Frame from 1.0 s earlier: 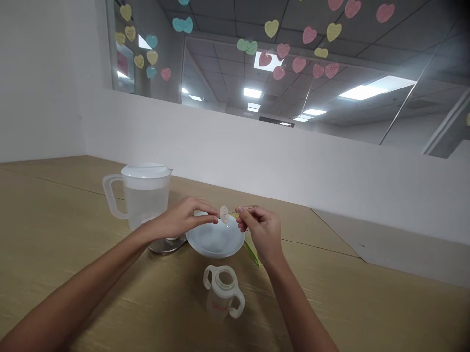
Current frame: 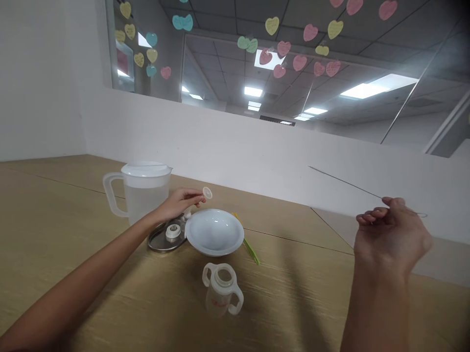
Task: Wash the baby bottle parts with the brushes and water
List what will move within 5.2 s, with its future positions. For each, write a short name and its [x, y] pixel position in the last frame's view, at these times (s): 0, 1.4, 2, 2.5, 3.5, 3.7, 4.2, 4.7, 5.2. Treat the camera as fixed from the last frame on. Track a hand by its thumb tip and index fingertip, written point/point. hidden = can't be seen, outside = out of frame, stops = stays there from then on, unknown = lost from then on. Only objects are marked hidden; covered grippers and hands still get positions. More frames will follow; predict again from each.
clear bottle straw with round disc top: [206, 195] [218, 225] hidden hidden [222, 202] [221, 201] [223, 199] [213, 224] [209, 228]
thin wire straw brush: hidden [344, 189] [337, 189] [316, 191] [308, 194] [309, 195] [310, 194] [302, 198] [293, 202]
left hand: [205, 198]/[206, 201] [218, 225]/[218, 229] [210, 232]/[213, 235] [220, 238]/[223, 239] [223, 208]/[223, 205] [223, 205]/[224, 203] [221, 201]/[223, 203] [210, 224]/[213, 225] [205, 225]/[209, 226]

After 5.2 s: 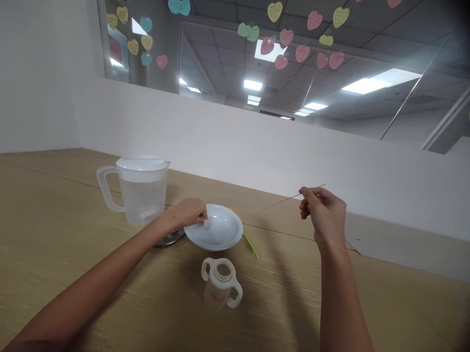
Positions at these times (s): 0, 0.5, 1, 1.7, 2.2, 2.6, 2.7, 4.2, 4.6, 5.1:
clear bottle straw with round disc top: [207, 223] [207, 221] [213, 210] [219, 189] [226, 202] [234, 209] [236, 210] [221, 261] stops
thin wire straw brush: [291, 198] [287, 200] [284, 204] [243, 221] [233, 226] hidden hidden [216, 229] [216, 229] hidden
white collar ring with nipple: [171, 228] [171, 228] [171, 228] [171, 228] [171, 228] [171, 228] [171, 228] [171, 228] [169, 228] [200, 209]
left hand: [203, 220]/[207, 221] [202, 219]/[206, 220] [209, 210]/[213, 211] [218, 192]/[222, 193] [225, 205]/[228, 207] [233, 214]/[232, 212] [235, 215]/[233, 213] [173, 218]/[176, 214] [171, 226]/[173, 224] [198, 201]/[202, 204]
right hand: [301, 189]/[301, 196] [297, 190]/[298, 197] [293, 193]/[293, 199] [254, 219]/[252, 218] [247, 219]/[246, 218] [227, 211]/[231, 196] [226, 212]/[229, 200] [214, 267]/[225, 262] [212, 276]/[225, 263] [214, 221]/[216, 213]

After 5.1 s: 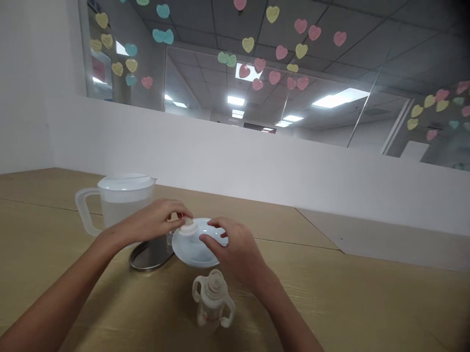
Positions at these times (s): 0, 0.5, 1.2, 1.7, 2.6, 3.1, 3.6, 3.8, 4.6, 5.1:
white collar ring with nipple: [188, 228] [209, 231] [215, 232] [215, 222] [214, 223] [215, 227] [214, 225] [215, 224] [221, 225] [230, 261]
left hand: [187, 219]/[192, 221] [209, 226]/[214, 215] [205, 224]/[211, 227] [213, 224]/[219, 203] [217, 234]/[222, 214] [218, 233]/[223, 213] [215, 231]/[219, 213] [216, 229]/[219, 211] [217, 239]/[218, 204] [201, 308]/[219, 272]
right hand: [203, 238]/[206, 230] [204, 237]/[210, 229] [202, 241]/[213, 226] [215, 223]/[219, 221] [221, 221]/[222, 222] [218, 216]/[228, 236] [222, 218]/[219, 235] [221, 217]/[225, 237] [226, 217]/[234, 234] [225, 246]/[249, 255]

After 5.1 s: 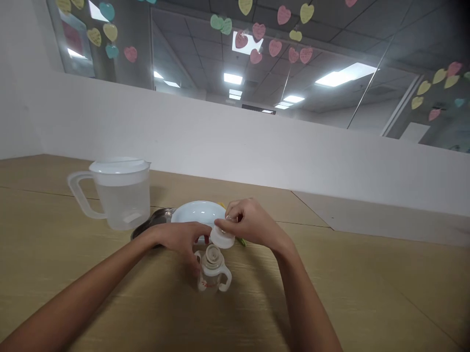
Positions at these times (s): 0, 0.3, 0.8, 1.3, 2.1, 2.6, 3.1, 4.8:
white collar ring with nipple: [223, 234] [218, 247] [214, 246] [213, 256] stops
left hand: [199, 277]/[216, 247] [199, 281]/[210, 260] [204, 276]/[215, 259] unknown
right hand: [220, 223]/[243, 230] [214, 240]/[228, 236] [214, 244]/[218, 235] [209, 244]/[214, 240] [215, 240]/[222, 249] [209, 263]/[223, 252] [204, 255]/[214, 250] [214, 251]/[235, 244]

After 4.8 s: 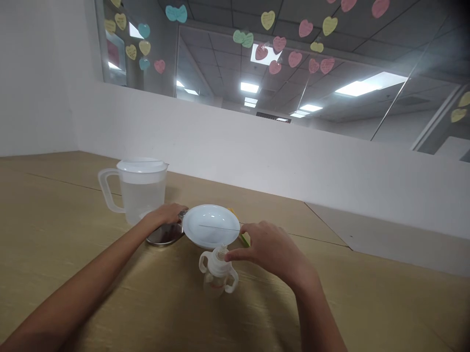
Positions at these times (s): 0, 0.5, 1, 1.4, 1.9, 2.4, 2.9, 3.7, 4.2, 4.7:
clear dome bottle cap: hidden [200, 199] [224, 240] [222, 248] [222, 247] [222, 249] [222, 250] stops
right hand: [224, 255]/[245, 250] [238, 232]/[243, 222] [225, 247]/[220, 228] [221, 256]/[220, 240] [220, 257]/[227, 254] [223, 259]/[224, 249] [223, 259]/[225, 253] [228, 256]/[230, 235] [217, 264]/[219, 253] [220, 261]/[212, 248]

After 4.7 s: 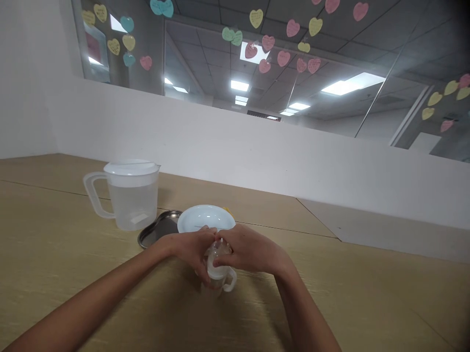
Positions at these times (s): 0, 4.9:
white collar ring with nipple: [218, 265] [228, 245]
right hand: [219, 262]/[210, 249] [237, 234]/[228, 238]

